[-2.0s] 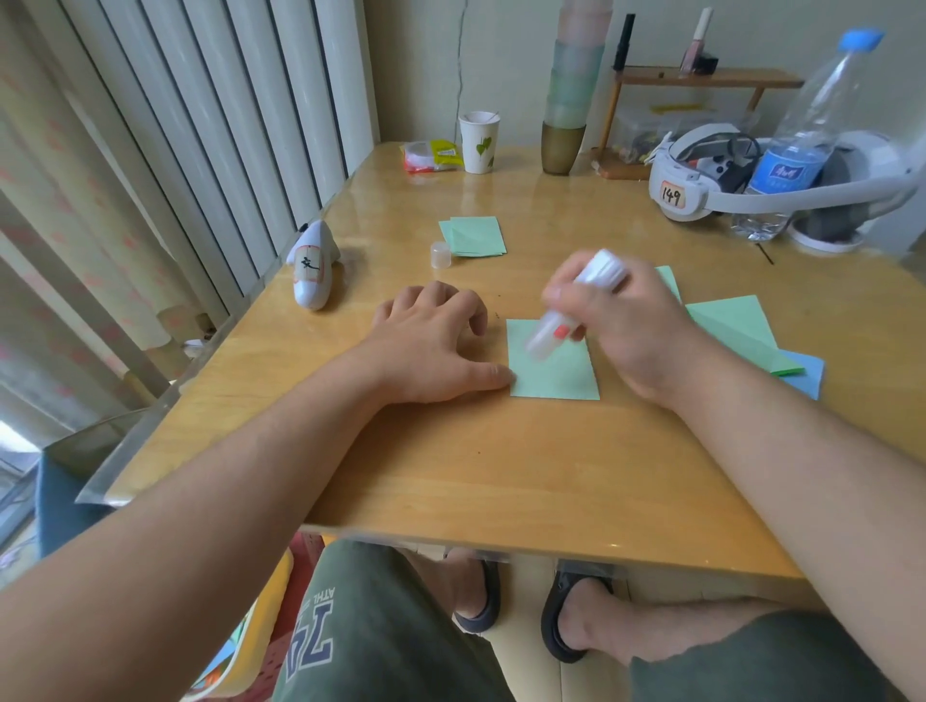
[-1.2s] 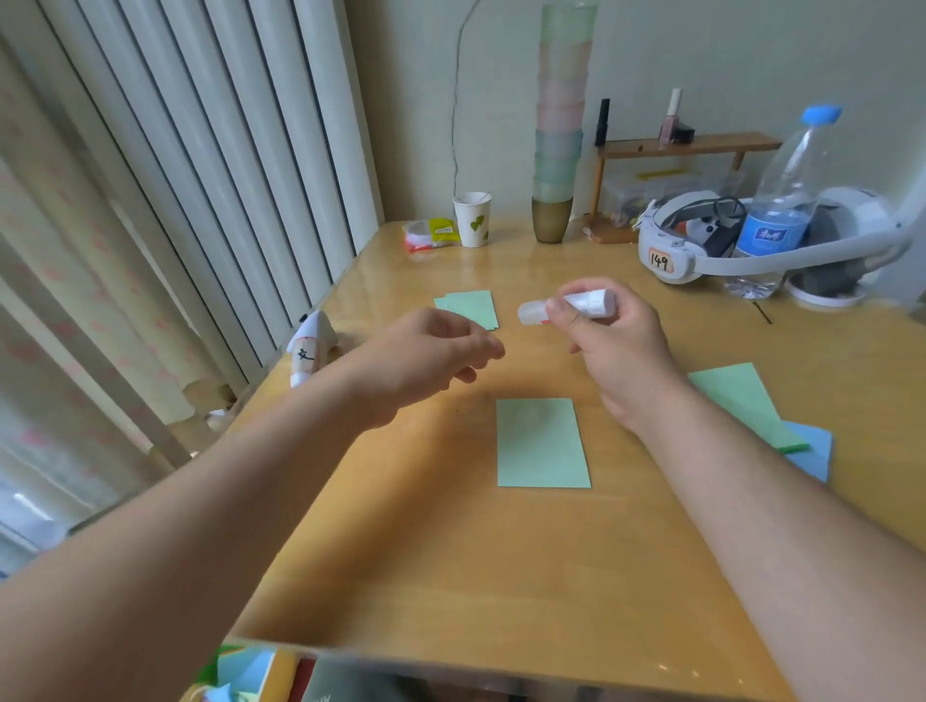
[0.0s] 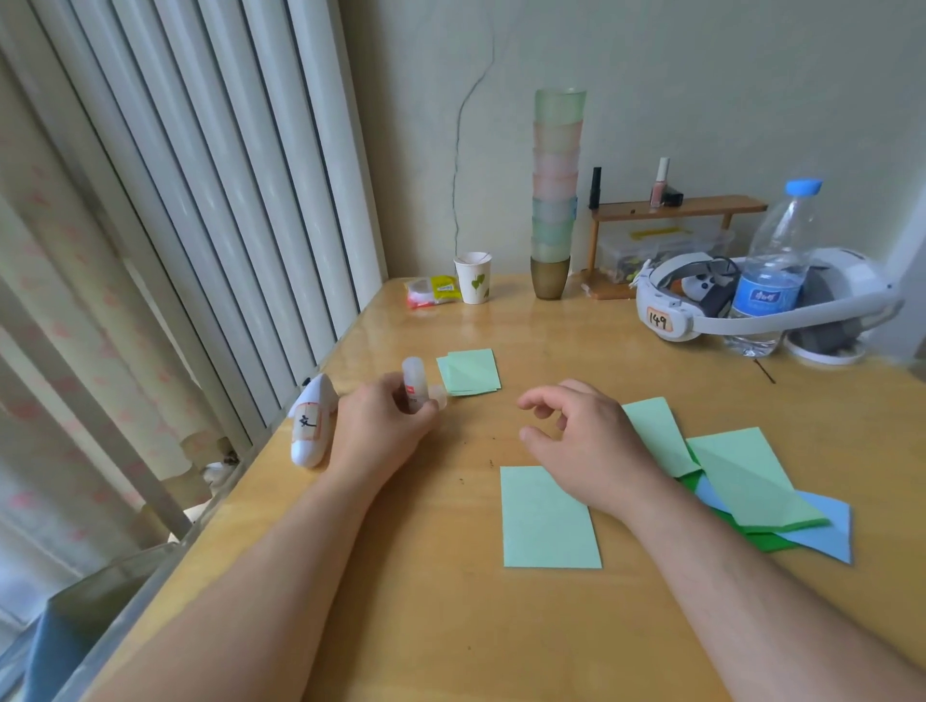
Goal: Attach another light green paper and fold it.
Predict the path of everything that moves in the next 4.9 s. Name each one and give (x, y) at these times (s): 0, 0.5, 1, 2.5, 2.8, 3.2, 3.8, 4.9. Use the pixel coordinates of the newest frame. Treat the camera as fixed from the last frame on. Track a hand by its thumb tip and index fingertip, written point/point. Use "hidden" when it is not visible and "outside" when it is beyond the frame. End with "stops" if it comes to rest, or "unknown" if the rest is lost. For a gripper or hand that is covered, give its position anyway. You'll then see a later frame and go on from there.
light green paper: (660, 434) (660, 434) (660, 434) (551, 420) (551, 453) (551, 479) (547, 492) (547, 497)
left hand: (431, 399)/(418, 406) (444, 393)/(398, 347) (541, 401)/(556, 384) (518, 457)/(544, 410) (518, 495)/(540, 456) (536, 527)/(534, 496) (531, 546)/(529, 496) (528, 549)/(529, 498)
right hand: (524, 425)/(517, 405) (543, 426)/(534, 407) (634, 387)/(625, 390) (575, 439)/(558, 344) (575, 487)/(562, 470) (570, 518)/(562, 488) (561, 542)/(553, 501) (561, 544)/(547, 489)

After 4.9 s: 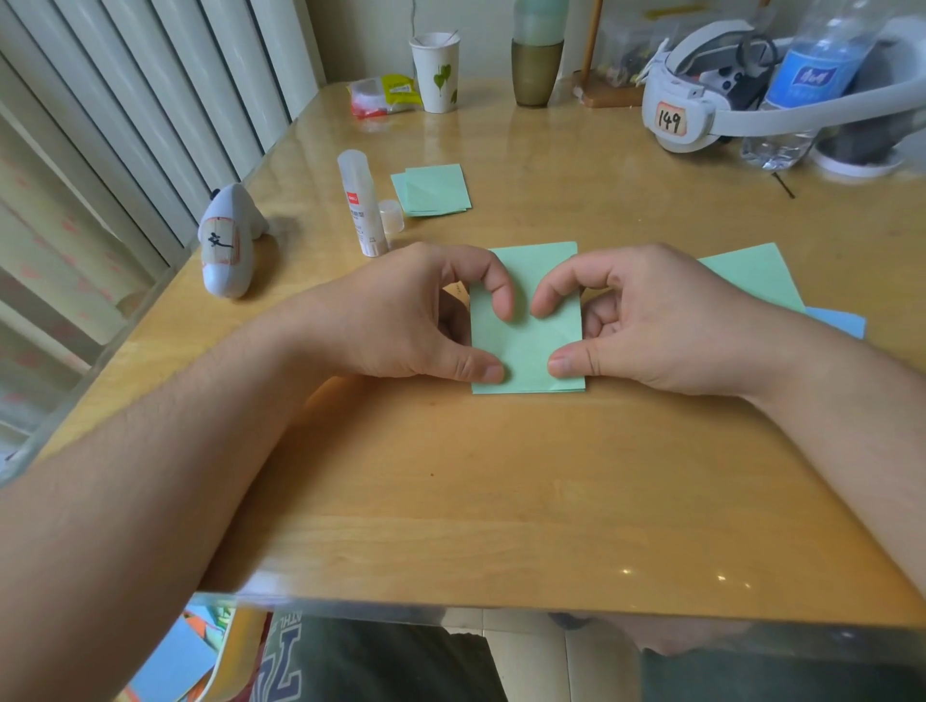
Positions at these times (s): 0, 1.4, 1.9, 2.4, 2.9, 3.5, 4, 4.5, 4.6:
left hand: (502, 375)/(505, 318) (501, 381)/(508, 321) (504, 385)/(511, 323) (497, 383)/(504, 330) (489, 378)/(503, 172) (496, 380)/(503, 329) (500, 373)/(499, 326) (493, 387)/(496, 326) (499, 381)/(491, 324)
right hand: (542, 368)/(527, 307) (540, 380)/(526, 328) (519, 377)/(542, 338) (522, 392)/(538, 337) (538, 406)/(532, 168) (513, 373)/(552, 329) (531, 374)/(548, 335) (547, 389)/(532, 323) (554, 395)/(537, 325)

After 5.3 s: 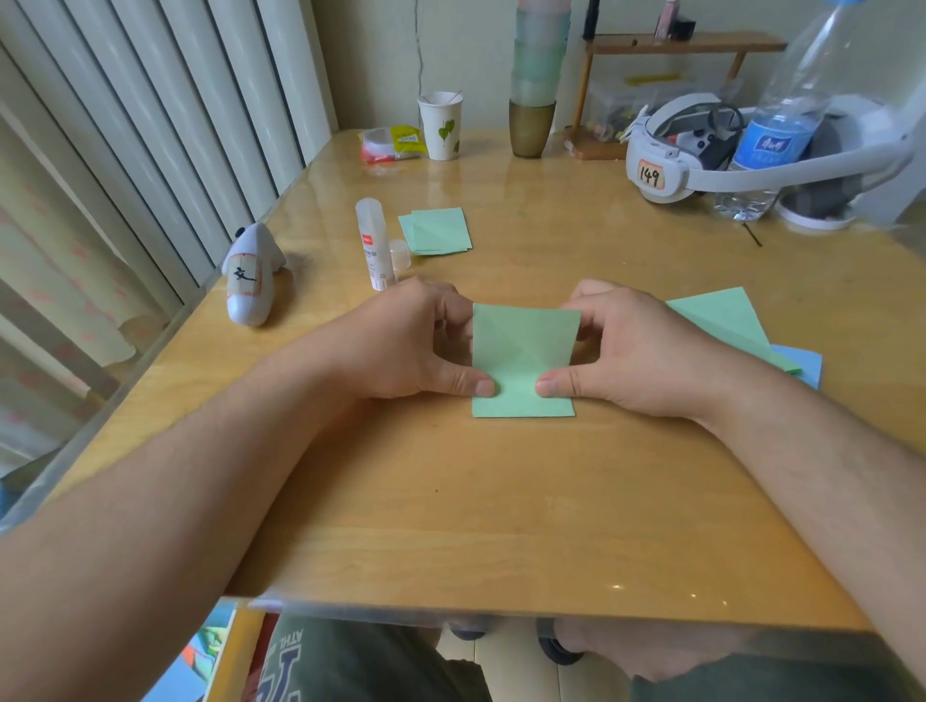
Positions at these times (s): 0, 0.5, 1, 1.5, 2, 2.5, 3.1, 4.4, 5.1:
left hand: (492, 387)/(474, 353) (509, 378)/(499, 346) (485, 376)/(470, 344) (508, 376)/(504, 344) (507, 371)/(504, 337) (489, 363)/(488, 332) (518, 366)/(513, 323) (509, 348)/(502, 333) (518, 346)/(512, 321)
right hand: (530, 387)/(529, 353) (508, 380)/(538, 358) (532, 374)/(537, 348) (509, 375)/(530, 348) (517, 367)/(534, 344) (528, 361)/(548, 343) (510, 355)/(531, 342) (512, 351)/(537, 334) (508, 345)/(532, 330)

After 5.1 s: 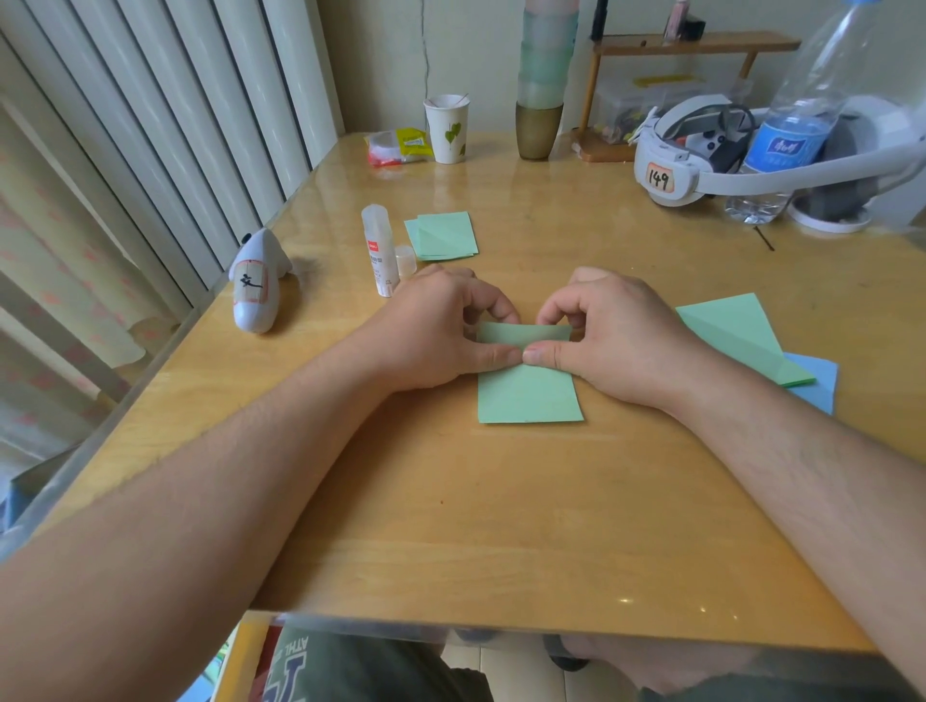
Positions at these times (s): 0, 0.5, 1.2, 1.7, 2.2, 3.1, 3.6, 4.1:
left hand: (525, 354)/(518, 328) (503, 354)/(505, 327) (506, 350)/(506, 325) (522, 338)/(513, 324) (502, 332)/(517, 325) (499, 316)/(491, 321) (501, 322)/(487, 316) (496, 350)/(494, 330)
right hand: (515, 352)/(539, 337) (527, 352)/(549, 335) (529, 350)/(552, 336) (506, 340)/(532, 334) (526, 337)/(550, 334) (538, 322)/(560, 322) (528, 319)/(553, 322) (544, 348)/(567, 342)

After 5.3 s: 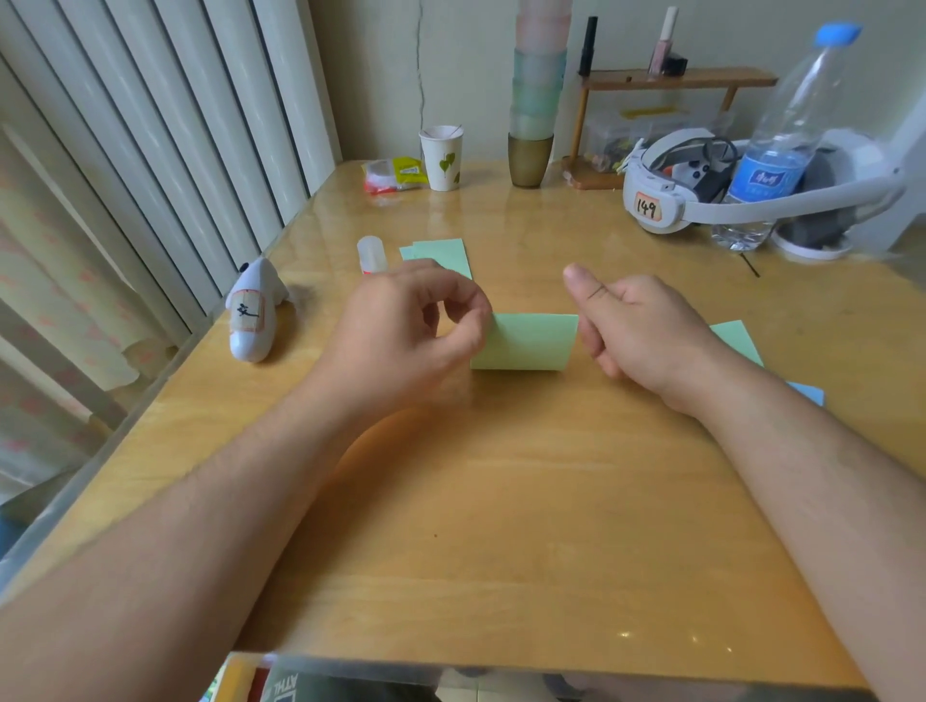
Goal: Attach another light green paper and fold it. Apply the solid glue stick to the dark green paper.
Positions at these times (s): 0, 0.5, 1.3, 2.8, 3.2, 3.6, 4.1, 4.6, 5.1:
light green paper: (524, 339) (546, 292) (529, 289) (435, 252) stops
light green paper: (738, 342) (738, 342) (738, 342) (738, 342) (738, 342) (806, 371) (857, 309) (602, 326) (629, 331)
dark green paper: hidden hidden hidden hidden hidden (750, 414) (746, 382) (538, 379) (526, 384)
left hand: (477, 317)/(481, 325) (483, 305)/(487, 305) (504, 336)/(499, 322) (491, 321)/(480, 329) (525, 334)/(515, 338) (681, 381)/(669, 355) (691, 339)/(647, 325) (534, 326)/(528, 284) (519, 340)/(520, 336)
right hand: (568, 265)/(591, 349) (557, 281)/(545, 323) (555, 279)/(545, 297) (458, 249)/(480, 256) (654, 272)/(659, 276) (695, 342)/(716, 331) (742, 271)/(754, 262) (549, 290)/(554, 296) (603, 296)/(611, 299)

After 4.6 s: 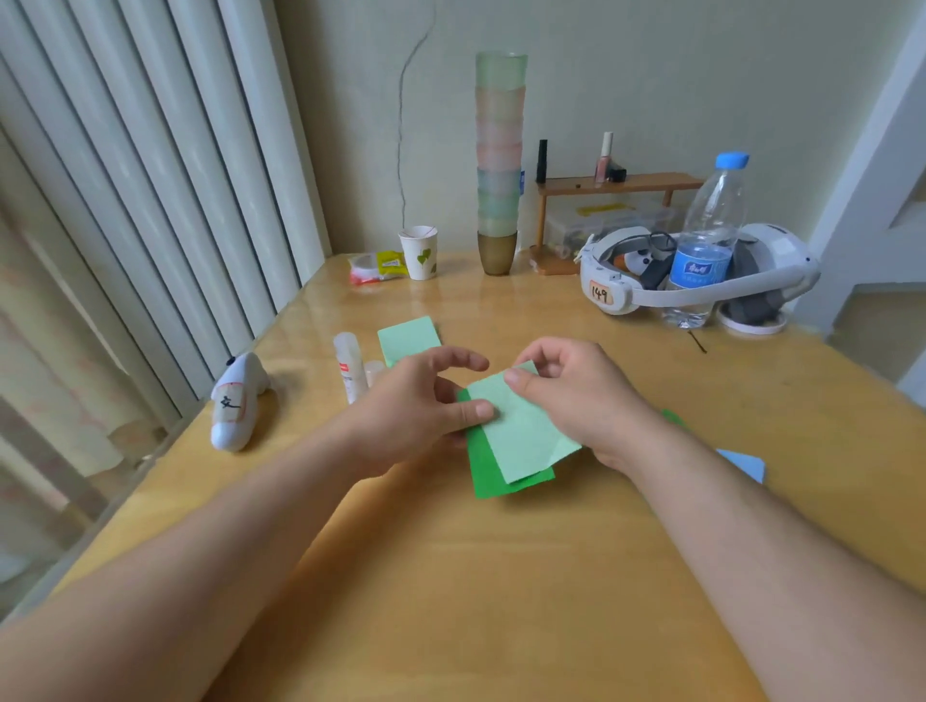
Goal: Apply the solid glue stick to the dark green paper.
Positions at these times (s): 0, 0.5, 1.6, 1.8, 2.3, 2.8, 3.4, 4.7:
glue stick: (350, 366) (350, 366) (352, 381) (370, 354) (469, 391) (506, 328) (557, 356) (563, 348)
light green paper: (522, 423) (566, 421) (524, 428) stops
dark green paper: (495, 460) (485, 465) (482, 478) (482, 478) (482, 478) (486, 477) (501, 469) (499, 514)
left hand: (493, 409)/(488, 370) (482, 422)/(483, 417) (383, 383)/(351, 368) (390, 359)/(379, 363) (469, 410)/(480, 391) (456, 426)/(450, 398) (465, 430)/(450, 424) (506, 460)/(494, 471)
right hand: (507, 375)/(511, 380) (559, 376)/(566, 379) (495, 428)/(507, 425) (495, 423)/(505, 422) (483, 371)/(496, 401) (522, 349)/(515, 343) (583, 298)/(565, 344) (606, 301)/(559, 340)

